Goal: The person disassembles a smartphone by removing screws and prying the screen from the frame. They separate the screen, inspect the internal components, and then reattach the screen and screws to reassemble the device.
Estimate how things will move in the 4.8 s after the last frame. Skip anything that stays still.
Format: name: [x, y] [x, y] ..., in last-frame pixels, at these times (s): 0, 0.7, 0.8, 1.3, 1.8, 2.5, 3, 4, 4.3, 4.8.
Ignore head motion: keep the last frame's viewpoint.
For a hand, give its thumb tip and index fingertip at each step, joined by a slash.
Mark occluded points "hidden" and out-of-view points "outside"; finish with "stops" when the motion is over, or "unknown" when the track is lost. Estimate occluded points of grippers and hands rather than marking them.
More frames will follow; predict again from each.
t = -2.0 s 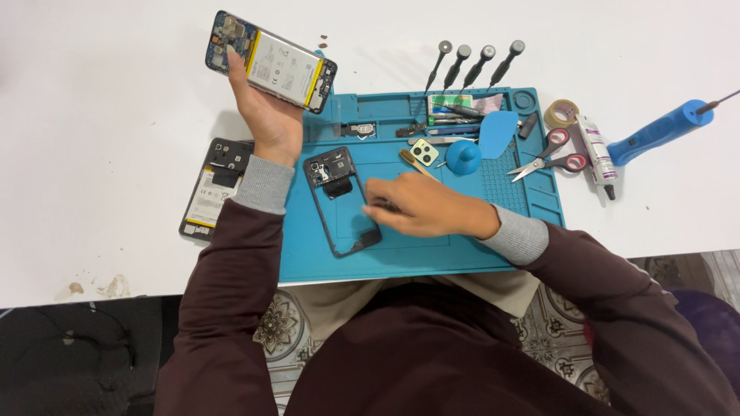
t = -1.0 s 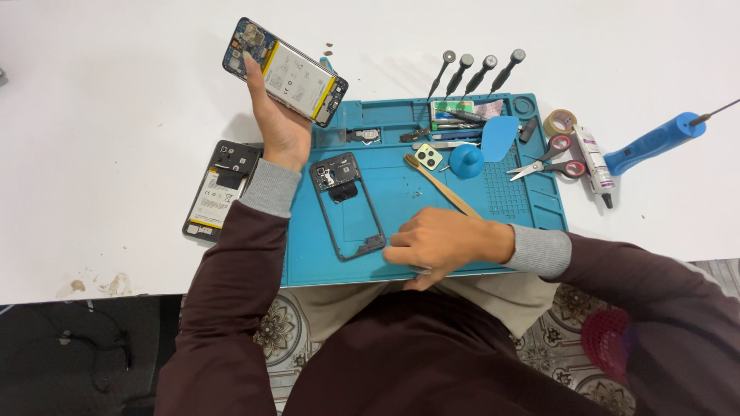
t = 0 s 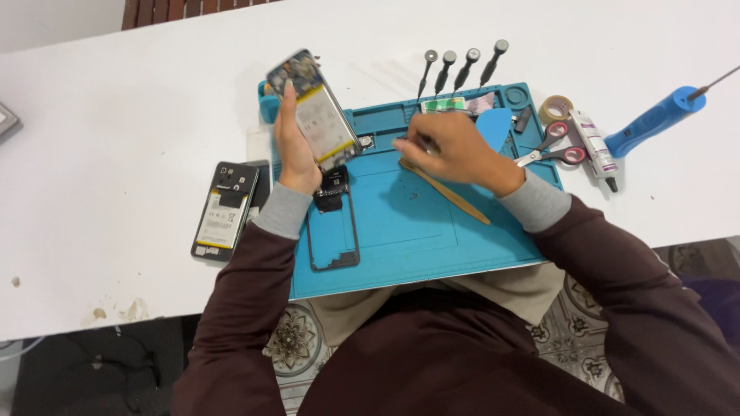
opened smartphone with yellow-edged battery and blue circuit board: [314, 110] [355, 130] [354, 128] [356, 129] [355, 133] [361, 134] [366, 134] [367, 134] [367, 132] [372, 138]
left hand: [285, 85]/[309, 78] [325, 100]/[358, 110] [326, 101]/[359, 112] [328, 101]/[357, 115] [359, 112]/[362, 114] [367, 115]/[369, 115] [377, 122]/[374, 116] [378, 121]/[375, 114] [377, 121]/[375, 114] [388, 134]/[382, 121]
right hand: [397, 149]/[417, 150] [402, 141]/[419, 143] [402, 143]/[418, 145] [401, 145]/[408, 132] [402, 148]/[402, 116] [402, 149]/[404, 116] [404, 152]/[406, 121] [404, 154]/[405, 123] [404, 155]/[409, 136] [407, 161]/[413, 146]

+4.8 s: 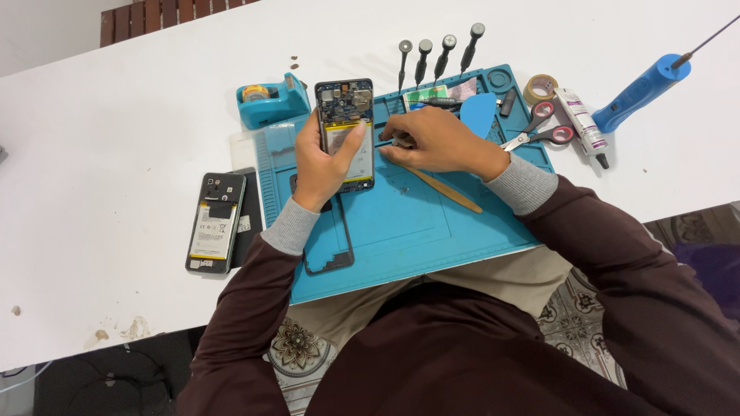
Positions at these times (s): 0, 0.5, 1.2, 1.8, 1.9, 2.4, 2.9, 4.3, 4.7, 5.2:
opened smartphone with yellow-edged battery and blue circuit board: [346, 134] [353, 139] [281, 118] [289, 115] [287, 115] [252, 110] [293, 125] [325, 136] [324, 130] [330, 114]
black plastic phone midframe: [324, 224] [324, 224] [320, 222] [335, 213] [337, 213] [357, 184] [331, 121] [325, 131] [324, 128] [329, 111]
left hand: [361, 129]/[354, 116] [366, 144]/[358, 107] [220, 111]/[266, 81] [274, 113]/[285, 73] [276, 112]/[284, 72] [224, 106]/[240, 67] [225, 108]/[288, 77] [260, 112]/[321, 86] [271, 108]/[294, 73] [262, 109]/[278, 73]
right hand: [385, 155]/[391, 139] [386, 143]/[389, 133] [355, 272]/[330, 244] [362, 263]/[366, 234] [363, 260]/[369, 233] [369, 229]/[383, 205] [372, 195]/[374, 162] [372, 196]/[359, 173] [370, 201]/[352, 163] [381, 156]/[368, 131]

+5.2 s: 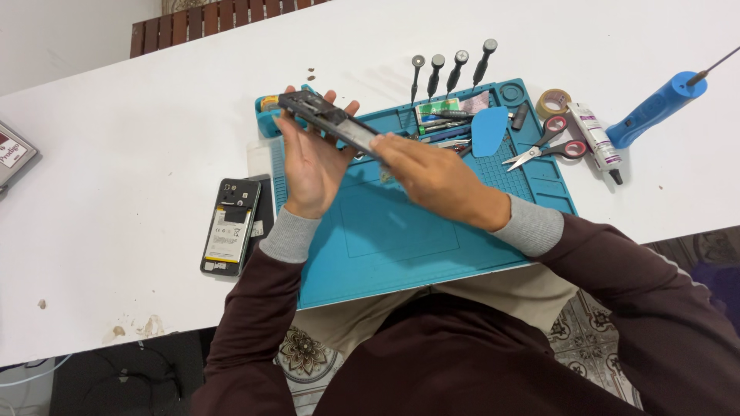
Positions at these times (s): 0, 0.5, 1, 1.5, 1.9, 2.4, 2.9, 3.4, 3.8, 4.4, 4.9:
opened smartphone with yellow-edged battery and blue circuit board: [341, 126] [347, 118] [348, 120] [355, 121] [351, 118] [347, 122] [351, 113] [346, 113] [348, 116] [347, 116] [346, 110]
left hand: [277, 121]/[293, 86] [296, 114]/[292, 102] [298, 113]/[300, 98] [299, 120]/[299, 114] [296, 115]/[303, 86] [322, 123]/[299, 84] [332, 127]/[282, 68] [332, 128]/[283, 73] [338, 134]/[291, 80] [338, 135]/[286, 83] [330, 124]/[281, 75]
right hand: [389, 166]/[377, 142] [409, 137]/[396, 112] [415, 137]/[396, 117] [417, 126]/[404, 113] [420, 130]/[399, 117] [410, 135]/[377, 133] [400, 145]/[417, 71] [414, 123]/[406, 83] [416, 115]/[401, 101] [418, 112]/[413, 88] [407, 128]/[401, 150]

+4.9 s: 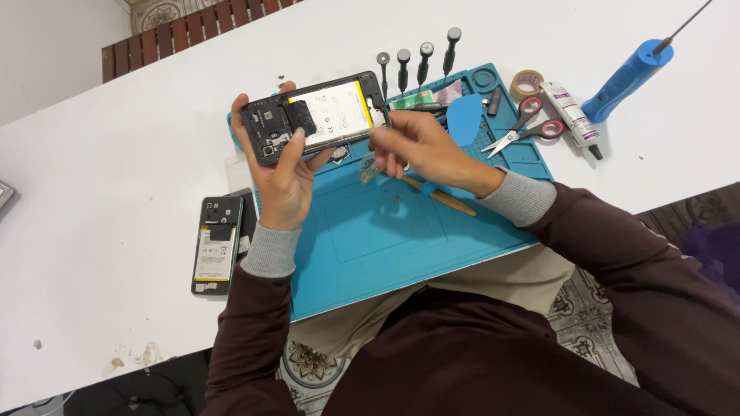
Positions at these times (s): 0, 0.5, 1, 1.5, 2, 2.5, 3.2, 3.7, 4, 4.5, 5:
opened smartphone with yellow-edged battery and blue circuit board: [316, 117] [319, 116] [330, 125] [357, 137] [362, 122] [364, 135] [370, 129] [367, 124] [359, 133] [350, 130] [345, 123]
black plastic phone midframe: [316, 117] [319, 116] [330, 125] [357, 137] [362, 122] [364, 135] [370, 129] [367, 124] [359, 133] [350, 130] [345, 123]
left hand: [301, 133]/[244, 89] [298, 132]/[248, 88] [255, 116]/[295, 101] [286, 123]/[321, 117] [285, 125]/[305, 96] [321, 149]/[323, 133] [338, 158]/[322, 134] [328, 142]/[320, 133] [355, 151]/[347, 138] [332, 146]/[338, 135] [347, 149]/[356, 138]
right hand: [380, 127]/[378, 150] [387, 122]/[381, 148] [393, 105]/[377, 139] [407, 96]/[395, 130] [413, 87]/[399, 118] [407, 101]/[399, 135] [411, 100]/[410, 131] [412, 99]/[412, 128] [407, 106]/[399, 132] [404, 110]/[399, 134] [396, 106]/[385, 138]

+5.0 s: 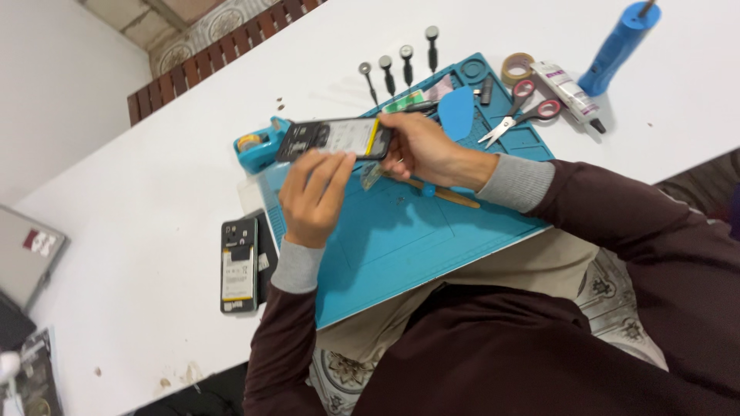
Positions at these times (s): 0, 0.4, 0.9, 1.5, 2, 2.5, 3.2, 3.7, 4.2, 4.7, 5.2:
opened smartphone with yellow-edged battery and blue circuit board: [335, 139] [327, 145] [317, 127] [347, 147] [343, 165] [337, 180] [326, 202] [312, 204] [340, 195] [367, 251] [373, 249]
black plastic phone midframe: [335, 139] [327, 145] [317, 127] [347, 147] [343, 165] [337, 180] [326, 202] [312, 204] [340, 195] [367, 251] [373, 249]
left hand: [339, 164]/[345, 153] [325, 154]/[331, 155] [296, 147]/[319, 146] [308, 148]/[339, 161] [323, 150]/[321, 141] [333, 151]/[315, 148] [273, 161]/[309, 165] [246, 165]/[294, 172] [219, 152]/[278, 133] [317, 150]/[313, 156] [363, 176]/[349, 165]
right hand: [385, 113]/[378, 146] [375, 126]/[374, 159] [364, 143]/[360, 167] [368, 132]/[359, 156] [360, 151]/[359, 176] [359, 189]/[370, 193] [362, 220]/[373, 216] [370, 234]/[375, 217] [365, 175]/[384, 187] [373, 228]/[381, 216] [395, 180]/[401, 171]

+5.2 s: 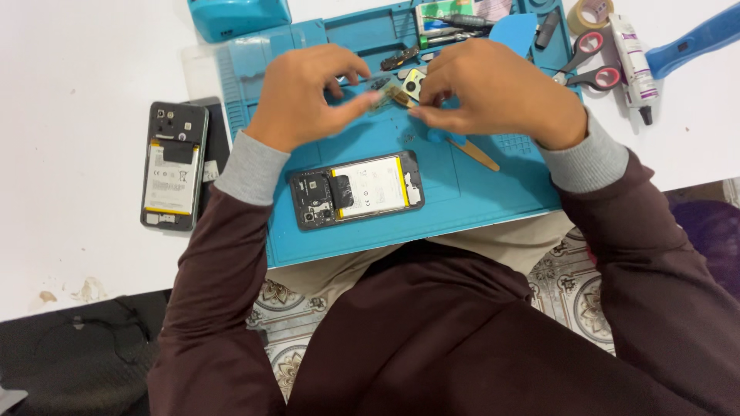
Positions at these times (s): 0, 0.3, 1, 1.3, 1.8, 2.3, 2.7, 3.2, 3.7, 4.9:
black precision screwdriver: [465, 21] [465, 21] [470, 29] [467, 19] [437, 74] [423, 59] [395, 48] [394, 43] [388, 57] [402, 52]
small clear plastic bag of screws: [383, 94] [379, 102] [365, 96] [366, 100] [360, 90] [356, 88] [356, 85] [355, 87] [357, 86] [365, 101]
left hand: [378, 99]/[363, 77] [387, 119]/[393, 90] [361, 60]/[350, 63] [362, 64]/[352, 68] [377, 90]/[370, 87] [375, 92]/[371, 87] [374, 92]/[369, 90] [371, 91]/[369, 85] [370, 92]/[368, 85] [383, 108]/[380, 97]
right hand: [419, 117]/[427, 107] [454, 136]/[450, 111] [476, 47]/[486, 17] [467, 37]/[473, 17] [432, 92]/[426, 72] [420, 78]/[419, 32] [400, 75]/[398, 14] [398, 75]/[398, 4] [390, 92]/[384, 23] [401, 79]/[409, 16]

